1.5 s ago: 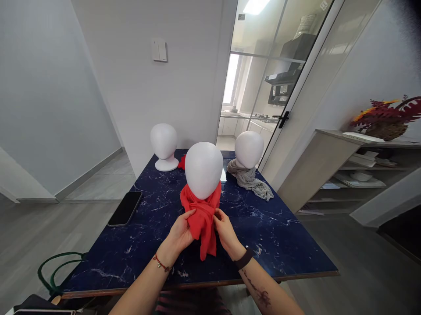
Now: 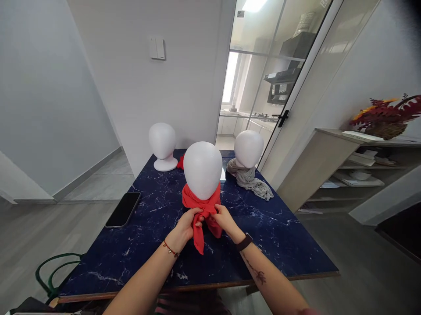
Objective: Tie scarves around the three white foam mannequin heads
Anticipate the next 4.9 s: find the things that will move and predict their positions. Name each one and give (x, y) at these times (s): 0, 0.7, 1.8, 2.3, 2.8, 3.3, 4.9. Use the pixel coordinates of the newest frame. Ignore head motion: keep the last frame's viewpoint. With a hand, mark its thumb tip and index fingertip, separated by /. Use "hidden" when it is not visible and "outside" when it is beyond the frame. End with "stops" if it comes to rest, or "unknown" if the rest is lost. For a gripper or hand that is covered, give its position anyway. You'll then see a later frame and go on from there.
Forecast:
coral red scarf: (203, 213) (201, 208) (202, 205) (201, 203) (202, 206) (203, 206) (203, 213)
left hand: (202, 211)/(201, 210) (195, 211)/(192, 208) (201, 214)/(208, 213) (209, 219)/(219, 219) (190, 216)/(192, 219) (185, 220)/(187, 223) (204, 203)/(200, 207)
right hand: (208, 213)/(208, 214) (208, 203)/(205, 200) (205, 202)/(206, 211) (210, 210)/(209, 207) (217, 193)/(218, 194) (225, 185)/(227, 186) (207, 206)/(213, 213)

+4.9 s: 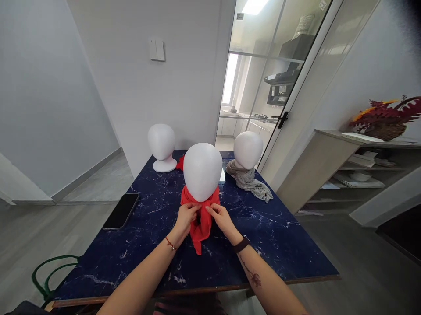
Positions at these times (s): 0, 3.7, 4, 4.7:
white foam mannequin head: (202, 171) hidden (273, 175) (273, 175)
coral red scarf: (202, 214) hidden (267, 208) (268, 211)

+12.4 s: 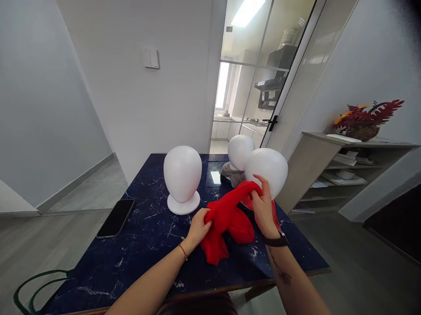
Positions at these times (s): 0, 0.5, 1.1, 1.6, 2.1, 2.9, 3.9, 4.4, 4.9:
bright red scarf: (228, 220) (236, 218) (216, 235) (222, 223) (225, 227) (225, 215) (216, 224) (230, 231) (233, 226)
left hand: (209, 221)/(215, 214) (213, 223)/(215, 208) (215, 227)/(212, 214) (154, 215)/(151, 229) (170, 239)/(180, 229) unknown
right hand: (251, 189)/(251, 178) (253, 182)/(248, 182) (211, 225)/(212, 225) (248, 213)/(250, 216) (236, 200)/(237, 208) (247, 189)/(245, 193) (246, 210)/(242, 198) (245, 218)/(239, 219) unknown

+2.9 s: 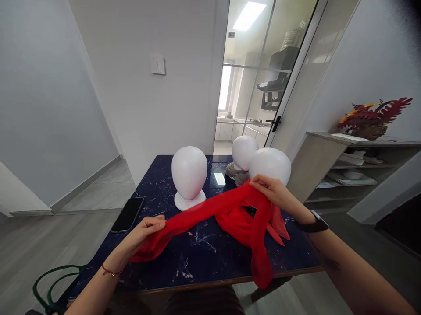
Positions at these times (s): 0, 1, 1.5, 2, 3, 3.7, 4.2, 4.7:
bright red scarf: (230, 210) (222, 218) (236, 226) (238, 222) (238, 168) (229, 180) (218, 197) (223, 209)
right hand: (251, 185)/(249, 190) (251, 205)/(246, 194) (249, 214)/(244, 215) unknown

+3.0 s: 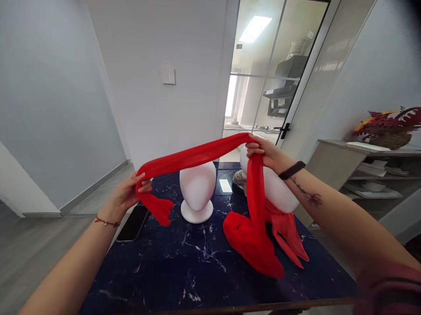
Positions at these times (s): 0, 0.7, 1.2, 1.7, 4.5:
bright red scarf: (252, 179) (238, 190) (227, 209) (233, 222) (213, 243)
left hand: (146, 174)/(143, 178) (131, 147)/(130, 139) (143, 185)/(144, 175) (182, 227)/(183, 218) (182, 217)/(181, 214)
right hand: (247, 135)/(250, 139) (222, 158)/(222, 157) unknown

